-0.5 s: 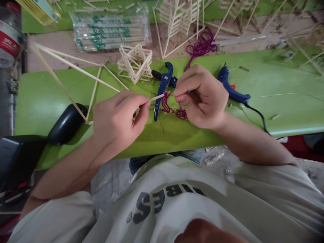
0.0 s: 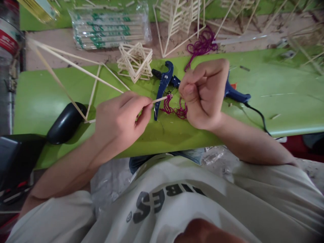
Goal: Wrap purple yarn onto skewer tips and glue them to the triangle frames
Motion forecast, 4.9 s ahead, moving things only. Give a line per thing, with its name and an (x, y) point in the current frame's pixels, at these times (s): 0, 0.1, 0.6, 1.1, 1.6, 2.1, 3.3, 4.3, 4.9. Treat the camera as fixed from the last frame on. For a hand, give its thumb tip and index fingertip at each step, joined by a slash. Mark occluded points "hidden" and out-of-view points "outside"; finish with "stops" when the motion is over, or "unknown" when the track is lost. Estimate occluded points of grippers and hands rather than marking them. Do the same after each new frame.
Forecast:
wooden skewer with purple yarn tip: (157, 100) (158, 100) (158, 101) (154, 97) (156, 97) (150, 93) (156, 103) (155, 99) (156, 99)
left hand: (147, 108)/(152, 106) (148, 108)/(153, 106) (148, 108)/(153, 107) (145, 106)/(150, 104) (144, 108)/(152, 105) (141, 101)/(147, 103) (149, 106)/(151, 109) (145, 104)/(149, 106) (147, 104)/(151, 106)
right hand: (185, 94)/(188, 83) (180, 100)/(186, 87) (173, 99)/(182, 96) (180, 87)/(177, 85) (164, 97)/(174, 96) (183, 73)/(183, 76) (167, 109)/(163, 101) (187, 76)/(177, 65) (180, 81)/(190, 99)

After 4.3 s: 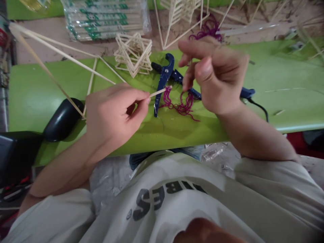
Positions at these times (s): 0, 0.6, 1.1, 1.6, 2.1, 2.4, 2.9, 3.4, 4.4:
wooden skewer with purple yarn tip: (155, 94) (156, 94) (157, 96) (157, 94) (159, 98) (160, 98) (161, 97) (158, 89) (156, 89)
left hand: (145, 99)/(148, 102) (146, 99)/(150, 101) (148, 101)/(152, 101) (149, 101)/(151, 102) (151, 104)/(152, 105) (154, 103)/(152, 106) (157, 109)/(152, 108) (157, 99)/(156, 101) (156, 96)/(154, 97)
right hand: (190, 67)/(179, 56) (182, 74)/(192, 94) (168, 95)/(166, 94) (182, 98)/(176, 58) (170, 108)/(165, 83) (168, 103)/(162, 81) (173, 99)/(170, 89) (173, 95)/(163, 83) (178, 91)/(184, 48)

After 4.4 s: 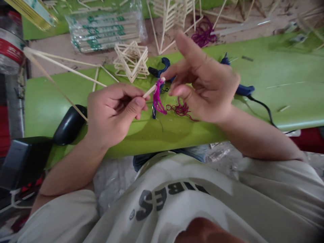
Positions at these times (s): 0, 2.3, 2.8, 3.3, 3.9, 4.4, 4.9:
wooden skewer with purple yarn tip: (149, 92) (151, 138) (146, 123) (149, 128) (132, 127) (137, 131) (136, 130)
right hand: (169, 93)/(168, 55) (172, 136)/(168, 132) (164, 128)/(167, 127) (160, 127)/(163, 128) (174, 107)/(174, 115) (162, 118)/(166, 121) (161, 114)/(167, 119)

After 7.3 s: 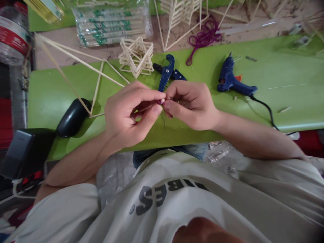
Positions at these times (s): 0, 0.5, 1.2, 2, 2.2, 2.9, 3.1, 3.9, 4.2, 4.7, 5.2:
wooden skewer with purple yarn tip: (159, 102) (160, 109) (160, 99) (159, 98) (159, 99) (158, 100) (158, 98) (161, 99) (159, 94) (159, 92) (160, 104)
left hand: (161, 106)/(166, 99) (161, 110)/(162, 113) (159, 101)/(162, 104) (155, 100)/(160, 103) (154, 102)/(160, 104) (152, 100)/(158, 104) (151, 99)/(158, 101) (158, 101)/(159, 105) (156, 97)/(157, 101) (157, 95)/(156, 100) (166, 110)/(172, 100)
right hand: (161, 112)/(170, 110) (169, 107)/(166, 114) (173, 98)/(166, 101) (173, 95)/(167, 99) (171, 97)/(166, 102) (171, 98)/(164, 95) (173, 96)/(168, 93) (174, 102)/(165, 86) (171, 100)/(163, 91) (165, 91)/(167, 98) (166, 116)/(166, 111)

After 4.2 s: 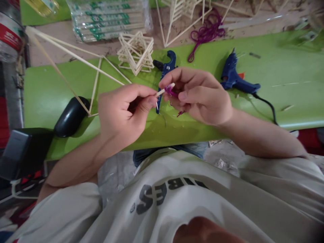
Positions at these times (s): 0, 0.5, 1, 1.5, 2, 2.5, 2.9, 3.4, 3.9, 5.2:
wooden skewer with purple yarn tip: (160, 92) (160, 90) (163, 103) (158, 111) (132, 137) (142, 133) (155, 113) (145, 133) (149, 145) (165, 144)
left hand: (157, 95)/(158, 99) (158, 93)/(158, 98) (169, 109)/(175, 99) (164, 112)/(163, 115) (160, 107)/(169, 94) (172, 112)/(170, 105) (157, 104)/(164, 102) (167, 108)/(161, 107) (163, 110)/(155, 108) (167, 104)/(159, 85)
right hand: (174, 99)/(165, 89) (168, 89)/(169, 96) (169, 115)/(168, 110) (166, 118)/(167, 116) (160, 110)/(170, 112) (167, 100)/(165, 106) (174, 93)/(167, 93) (161, 103)/(169, 105) (166, 103)/(169, 105) (174, 106)/(175, 105)

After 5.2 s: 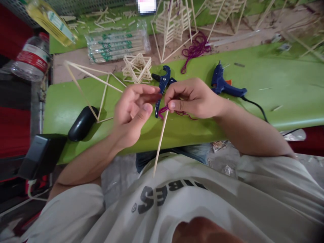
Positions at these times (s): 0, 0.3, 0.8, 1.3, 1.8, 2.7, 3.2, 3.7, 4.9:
wooden skewer with purple yarn tip: (161, 141) (161, 144) (164, 154) (169, 138) (160, 132) (161, 125) (167, 126) (171, 121) (158, 98)
blue hot glue gun: (223, 84) (223, 84) (223, 84) (223, 84) (223, 84) (223, 84) (221, 86) hidden (182, 77)
left hand: (160, 108)/(155, 94) (170, 118)/(165, 105) (171, 119)/(168, 124) (169, 116)/(165, 118) (163, 102)/(158, 113) (155, 104)/(147, 113) (160, 106)/(155, 117) (163, 106)/(167, 109) (161, 101)/(158, 100)
right hand: (166, 110)/(169, 109) (164, 115)/(169, 113) (162, 115)/(165, 115) (158, 110)/(163, 109) (161, 102)/(165, 104) unknown

